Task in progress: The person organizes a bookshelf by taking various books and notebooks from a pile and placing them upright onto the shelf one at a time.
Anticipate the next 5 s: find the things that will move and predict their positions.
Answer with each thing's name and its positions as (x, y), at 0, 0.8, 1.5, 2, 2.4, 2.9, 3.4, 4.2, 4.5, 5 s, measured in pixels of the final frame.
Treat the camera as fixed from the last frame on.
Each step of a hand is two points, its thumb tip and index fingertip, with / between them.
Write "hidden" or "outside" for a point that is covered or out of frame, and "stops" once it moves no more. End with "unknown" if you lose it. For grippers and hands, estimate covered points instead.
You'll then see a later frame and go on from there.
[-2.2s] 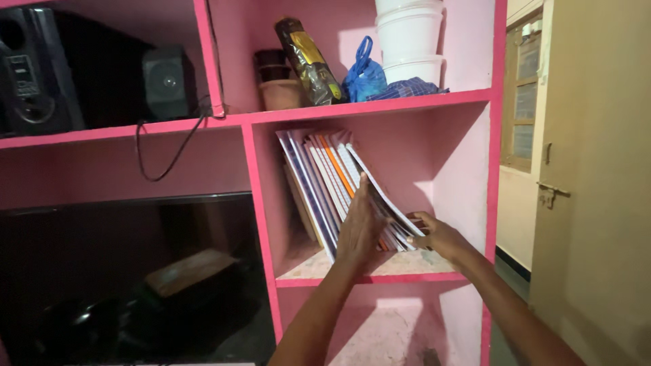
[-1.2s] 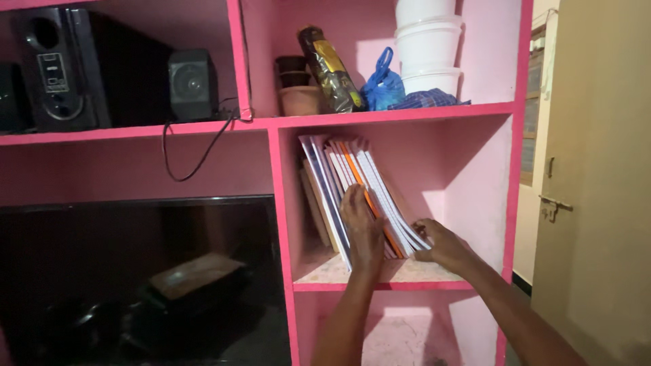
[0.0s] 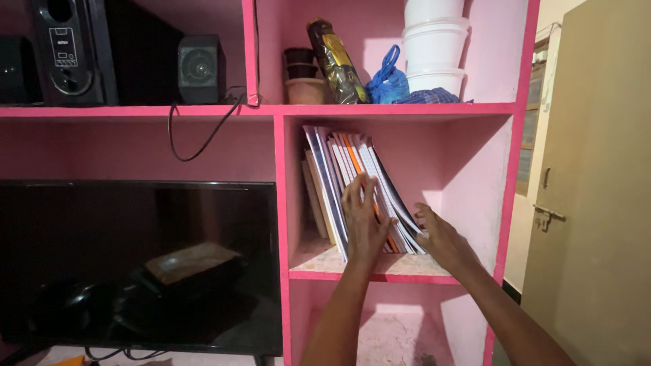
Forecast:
bunch of thin white notebooks: (390, 199) (396, 197) (400, 192) (401, 190) (402, 192) (402, 190) (404, 191) (396, 187) (395, 194) (397, 186)
left hand: (396, 222)/(374, 180) (396, 223)/(373, 178) (393, 224)/(375, 180) (391, 223)/(373, 180) (390, 223)/(386, 182) (392, 222)/(384, 183) (400, 220)/(379, 190) (390, 225)/(390, 198) (395, 224)/(388, 193) (400, 226)/(381, 180)
right hand: (418, 236)/(417, 207) (416, 235)/(411, 215) (432, 246)/(412, 203) (445, 232)/(421, 201) (441, 231)/(416, 214) (443, 230)/(415, 200) (443, 234)/(416, 199) (429, 235)/(413, 197) (427, 238)/(402, 207) (428, 232)/(409, 202)

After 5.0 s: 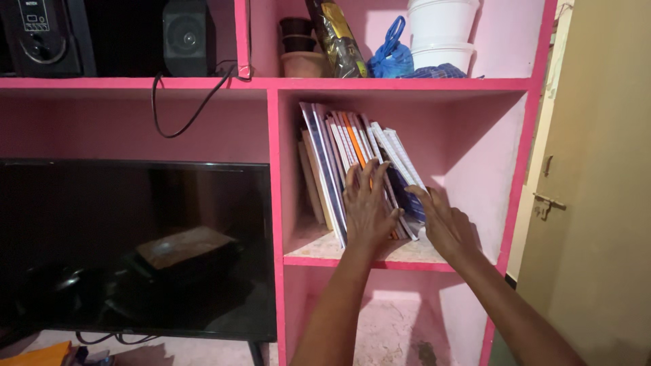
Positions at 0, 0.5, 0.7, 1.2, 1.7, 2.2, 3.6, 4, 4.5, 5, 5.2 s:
bunch of thin white notebooks: (401, 173) (399, 177) (398, 179) (395, 186) (394, 188) (394, 186) (402, 181) (408, 187) (404, 181) stops
left hand: (403, 214)/(385, 165) (393, 209)/(379, 164) (388, 209)/(378, 167) (356, 190)/(307, 191) (367, 194)/(317, 179) (365, 192)/(325, 186) (395, 204)/(379, 174) (399, 207)/(381, 170) (398, 207)/(379, 168) (399, 208)/(376, 167) (398, 208)/(381, 174)
right hand: (432, 220)/(414, 189) (409, 229)/(407, 193) (414, 221)/(407, 187) (416, 222)/(425, 181) (421, 232)/(438, 198) (422, 229)/(421, 203) (419, 214)/(427, 182) (443, 208)/(438, 179) (410, 217)/(417, 182) (434, 206)/(423, 187) (431, 209)/(426, 179)

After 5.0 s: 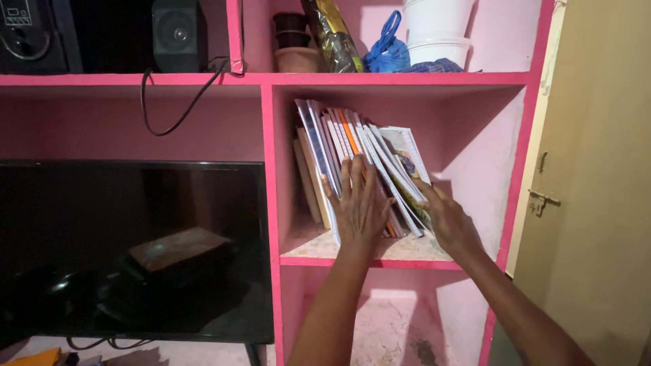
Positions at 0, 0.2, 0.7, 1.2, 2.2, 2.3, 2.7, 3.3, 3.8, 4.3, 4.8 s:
bunch of thin white notebooks: (399, 175) (398, 173) (399, 171) (402, 169) (405, 165) (405, 163) (395, 172) (392, 167) (389, 168) (391, 165) (394, 165)
left hand: (394, 203)/(370, 162) (392, 203)/(375, 169) (395, 205)/(379, 174) (400, 207)/(381, 178) (397, 208)/(381, 177) (397, 208)/(380, 177) (397, 208)/(381, 178) (395, 209)/(382, 178) (392, 208)/(385, 178) (387, 206)/(385, 176) (376, 206)/(359, 155)
right hand: (428, 200)/(417, 181) (425, 203)/(420, 174) (425, 211)/(406, 184) (436, 211)/(413, 180) (435, 212)/(416, 173) (435, 211)/(418, 171) (419, 216)/(400, 179) (403, 219)/(399, 180) (418, 217)/(399, 183) (427, 216)/(399, 193) (426, 214)/(411, 208)

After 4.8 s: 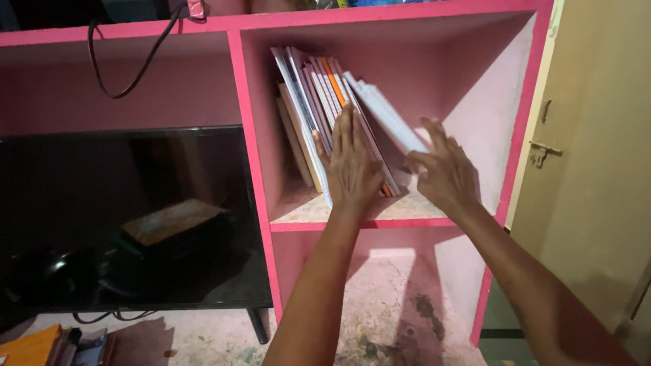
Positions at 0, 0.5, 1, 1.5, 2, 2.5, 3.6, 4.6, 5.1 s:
thin orange-spined notebook: (352, 124) (352, 124) (352, 124) (352, 124) (363, 124) (370, 122) (368, 128) stops
left hand: (371, 165)/(351, 108) (389, 162)/(352, 108) (384, 161)/(364, 110) (387, 160)/(352, 107) (384, 157)/(350, 109) (386, 155)/(354, 110) (384, 161)/(345, 106) (388, 167)/(352, 104) (381, 166)/(346, 106)
right hand: (424, 171)/(409, 165) (401, 183)/(400, 171) (406, 185)/(399, 168) (417, 179)/(399, 142) (408, 174)/(397, 166) (424, 161)/(410, 150) (409, 178)/(401, 159) (415, 163)/(419, 138) (398, 181)/(404, 135)

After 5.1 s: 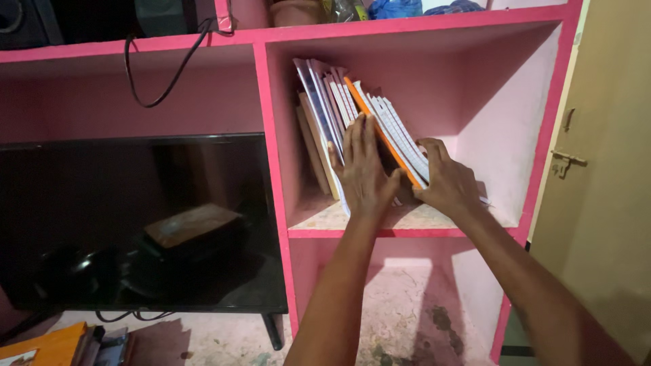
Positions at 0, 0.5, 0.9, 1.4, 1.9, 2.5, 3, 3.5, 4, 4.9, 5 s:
left hand: (400, 175)/(367, 117) (368, 162)/(357, 120) (354, 173)/(361, 139) (359, 191)/(343, 143) (358, 181)/(321, 139) (353, 187)/(327, 135) (356, 191)/(347, 155) (358, 195)/(345, 149) (364, 198)/(339, 145) (365, 208)/(326, 155) (365, 210)/(326, 153)
right hand: (415, 191)/(422, 145) (407, 197)/(410, 138) (420, 167)/(420, 166) (396, 199)/(395, 170) (399, 191)/(397, 168) (403, 188)/(388, 163) (413, 184)/(384, 176) (395, 191)/(391, 173) (406, 176)/(406, 168) (424, 195)/(448, 173) (433, 192)/(443, 175)

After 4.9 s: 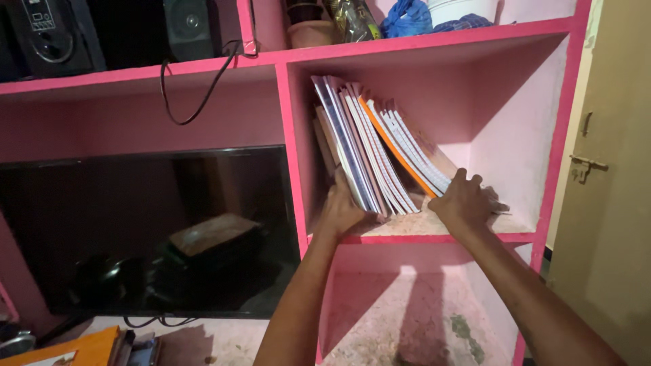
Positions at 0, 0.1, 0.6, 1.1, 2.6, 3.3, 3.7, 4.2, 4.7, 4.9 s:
thin orange-spined notebook: (394, 151) (395, 150) (390, 150) (390, 154) (388, 154) (382, 159) stops
orange notebook with white name label: (69, 353) (69, 353) (69, 353) (69, 353) (69, 353) outside outside outside outside outside
left hand: (381, 214)/(343, 164) (381, 216)/(343, 162) (378, 214)/(338, 156) (378, 217)/(336, 162) (319, 237)/(318, 191) outside/(53, 355) outside outside outside outside/(293, 324)
right hand: (438, 202)/(462, 179) (448, 199)/(457, 182) (434, 202)/(436, 172) (431, 205)/(438, 175) (404, 201)/(415, 188) (127, 364)/(149, 335) outside outside outside/(247, 350) (325, 365)/(318, 322)

